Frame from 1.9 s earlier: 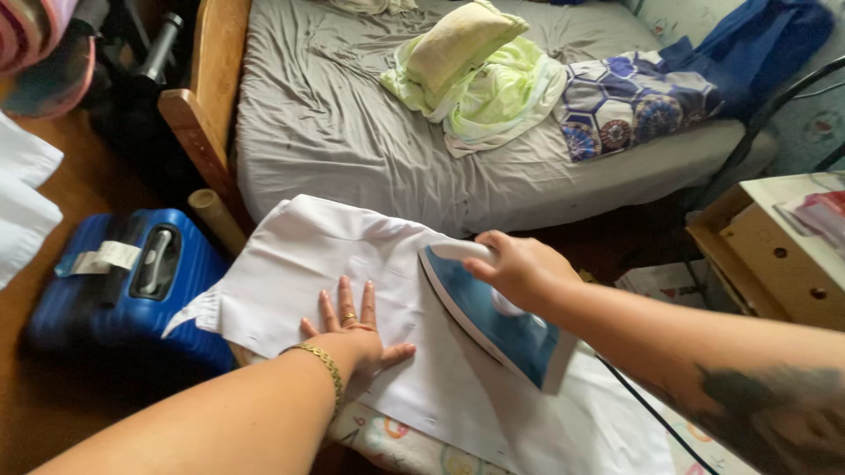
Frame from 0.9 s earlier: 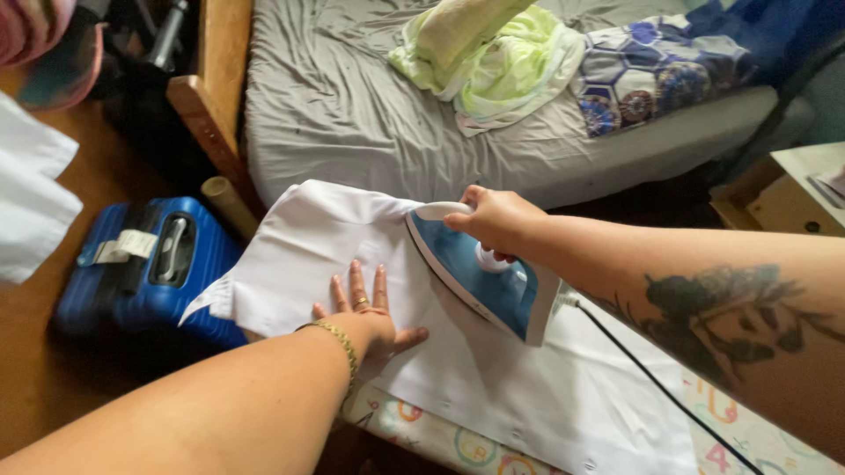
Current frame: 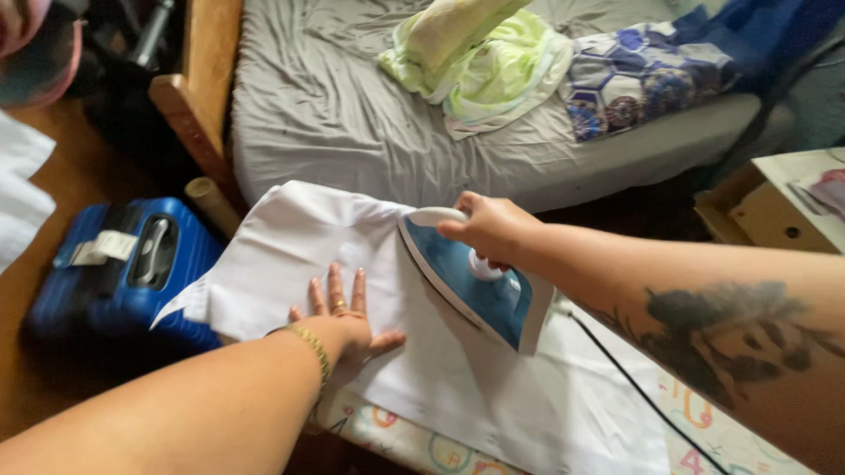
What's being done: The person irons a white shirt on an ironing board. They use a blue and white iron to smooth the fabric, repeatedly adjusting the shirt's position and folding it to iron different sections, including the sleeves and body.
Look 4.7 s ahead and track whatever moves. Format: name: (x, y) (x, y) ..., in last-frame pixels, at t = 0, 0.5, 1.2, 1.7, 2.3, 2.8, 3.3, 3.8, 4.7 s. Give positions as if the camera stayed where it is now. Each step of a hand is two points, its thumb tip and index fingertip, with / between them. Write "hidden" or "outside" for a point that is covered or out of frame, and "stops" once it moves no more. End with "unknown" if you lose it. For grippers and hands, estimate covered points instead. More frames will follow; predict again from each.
blue and white iron: (478, 277) (688, 387) (565, 400) (491, 317) (469, 305) (481, 308) (477, 294) (535, 342) (621, 444)
left hand: (405, 341)/(357, 270) (402, 337)/(358, 265) (399, 331)/(353, 262) (404, 333)/(356, 262) (395, 305)/(361, 260) (401, 306)/(367, 258) (399, 307)/(367, 257) (397, 313)/(362, 265) (389, 321)/(358, 274)
right hand: (441, 231)/(459, 221) (654, 332)/(657, 321) (526, 357)/(543, 343) (452, 258)/(468, 245) (436, 245)/(456, 238) (450, 246)/(467, 238) (433, 242)/(444, 232) (496, 280)/(513, 268) (584, 387)/(584, 359)

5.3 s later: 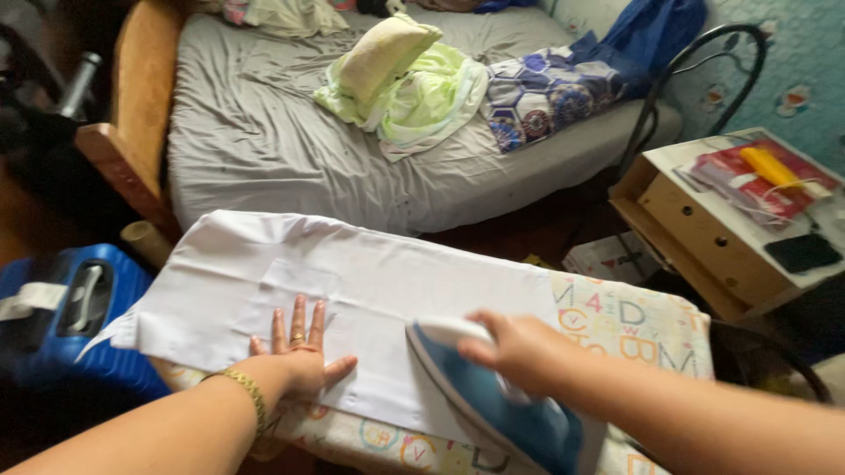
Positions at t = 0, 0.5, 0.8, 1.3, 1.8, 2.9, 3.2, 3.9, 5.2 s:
blue and white iron: (504, 396) (448, 333) (491, 428) (519, 345) (559, 381) (580, 412) (560, 336) (549, 351) (450, 330)
left hand: (354, 366)/(319, 303) (366, 373)/(333, 298) (345, 383)/(309, 313) (357, 372)/(319, 304) (351, 378)/(318, 305) (350, 379)/(316, 305) (352, 378)/(316, 304) (351, 376)/(316, 302) (345, 373)/(307, 297)
right hand: (461, 352)/(470, 322) (413, 278)/(431, 272) (456, 352)/(477, 332) (493, 279)/(507, 286) (536, 311)/(553, 310) (548, 347)/(563, 344) (530, 269)/(543, 281) (510, 290)/(523, 292) (405, 278)/(425, 267)

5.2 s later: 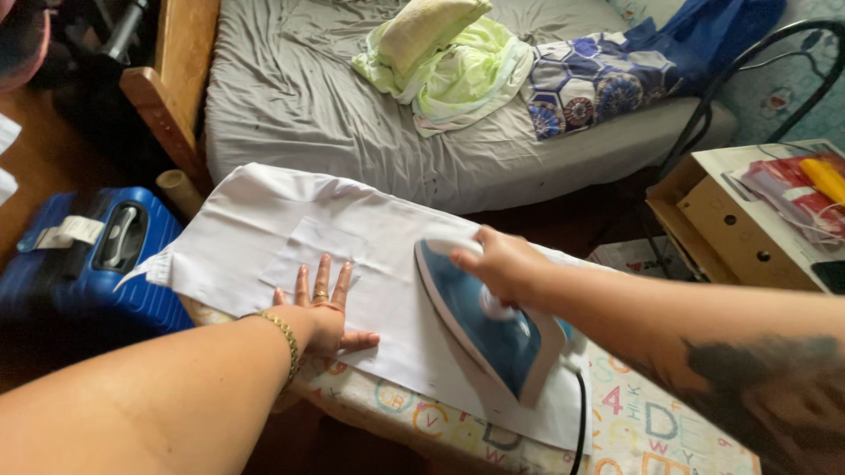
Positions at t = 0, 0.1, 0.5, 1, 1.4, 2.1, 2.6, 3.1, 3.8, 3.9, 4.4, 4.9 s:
blue and white iron: (491, 314) (508, 356) (481, 337) (460, 343) (434, 302) (416, 313) (489, 364) (503, 347) (533, 377) (534, 383) (469, 310) (567, 333)
left hand: (377, 345)/(345, 265) (378, 347)/(348, 266) (385, 347)/(355, 265) (369, 313)/(354, 266) (358, 334)/(342, 271) (348, 340)/(332, 279) (342, 333)/(331, 272) (345, 332)/(334, 272) (348, 331)/(336, 271) (348, 333)/(336, 271) (342, 336)/(330, 273) (344, 325)/(332, 263)
right hand: (453, 257)/(470, 249) (468, 299)/(485, 284) (443, 280)/(461, 272) (419, 287)/(440, 280) (396, 237)/(421, 241) (387, 249)/(419, 250) (462, 297)/(479, 295) (461, 289)/(475, 284) (487, 322)/(504, 309) (490, 332)/(506, 317) (422, 254)/(447, 243) (534, 270)/(544, 274)

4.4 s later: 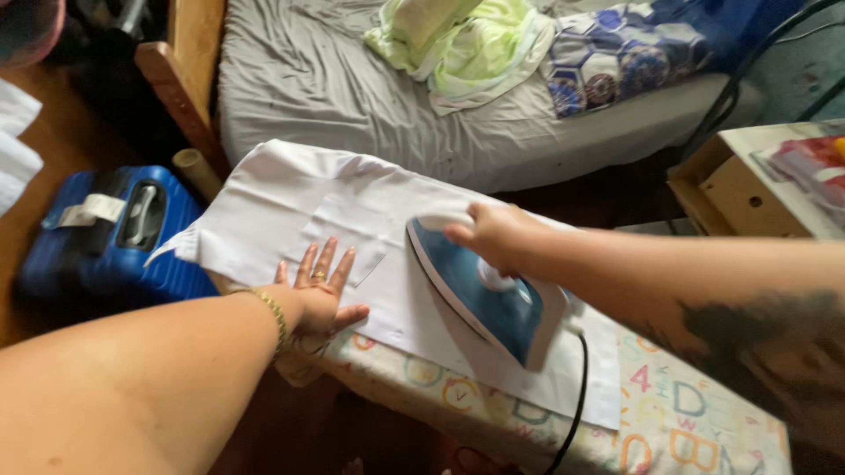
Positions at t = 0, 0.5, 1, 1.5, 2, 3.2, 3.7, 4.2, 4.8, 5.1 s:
blue and white iron: (491, 285) (587, 306) (569, 284) (586, 335) (546, 287) (558, 291) (558, 286) (546, 294) (581, 339) (503, 264)
left hand: (365, 313)/(349, 252) (366, 302)/(351, 242) (364, 303)/(349, 243) (362, 306)/(348, 245) (364, 309)/(346, 251) (378, 306)/(362, 246) (378, 304)/(359, 246) (384, 301)/(364, 243) (376, 308)/(361, 247) (382, 318)/(359, 245)
right hand: (444, 231)/(467, 220) (554, 245)/(563, 249) (534, 228)/(544, 227) (549, 279)/(561, 274) (508, 232)/(536, 220) (522, 236)/(542, 228) (523, 235)/(544, 225) (509, 246)/(531, 252) (552, 296)/(575, 290) (465, 215)/(495, 217)

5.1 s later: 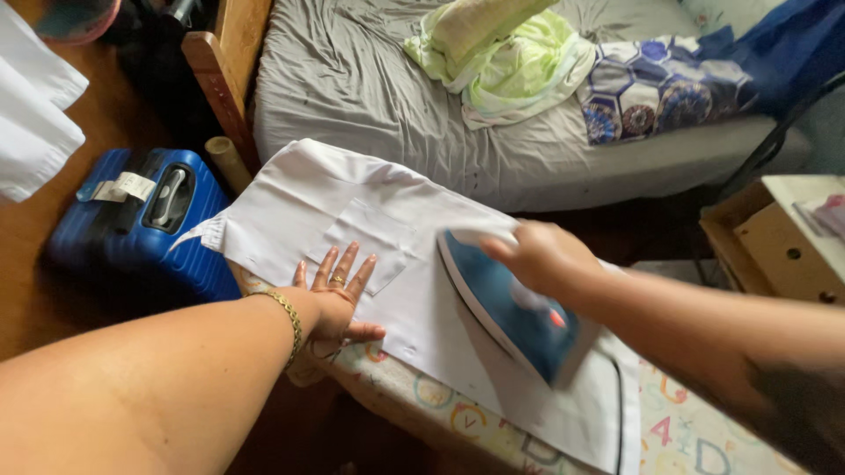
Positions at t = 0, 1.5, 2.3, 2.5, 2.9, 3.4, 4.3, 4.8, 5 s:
blue and white iron: (518, 301) (580, 415) (468, 368) (456, 346) (433, 374) (447, 350) (602, 404) (622, 388) (632, 388)
left hand: (384, 338)/(372, 258) (368, 356)/(361, 271) (372, 341)/(361, 260) (370, 341)/(362, 262) (372, 330)/(363, 269) (366, 329)/(360, 269) (358, 338)/(352, 269) (358, 347)/(352, 270) (361, 345)/(355, 269)
right hand: (483, 245)/(516, 250) (532, 354)/(554, 346) (438, 296)/(475, 309) (432, 269)/(467, 294) (417, 288)/(447, 322) (424, 274)/(465, 306) (576, 324)/(603, 347) (598, 308)/(625, 330) (605, 310)/(622, 326)

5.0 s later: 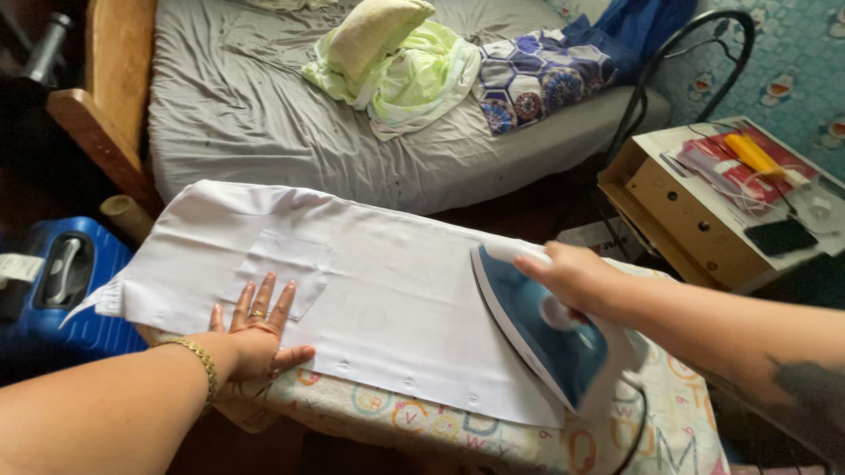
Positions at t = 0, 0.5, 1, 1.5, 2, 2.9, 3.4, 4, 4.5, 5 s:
blue and white iron: (554, 323) (516, 295) (481, 319) (406, 280) (296, 250) (426, 246) (423, 241) (417, 242) (289, 209) (333, 247)
left hand: (314, 354)/(293, 285) (313, 359)/(293, 289) (323, 354)/(300, 282) (335, 344)/(302, 283) (272, 325)/(213, 269) (274, 322)/(223, 268) (268, 327)/(221, 272) (270, 328)/(219, 273) (284, 297)/(232, 245) (269, 316)/(182, 276)
right hand: (518, 262)/(538, 274) (479, 247)/(503, 257) (435, 280)/(467, 284) (355, 244)/(390, 247) (242, 216)/(284, 211) (380, 208)/(409, 207) (374, 205)/(402, 206) (370, 223)/(390, 221) (220, 181)/(275, 186) (275, 225)/(311, 216)

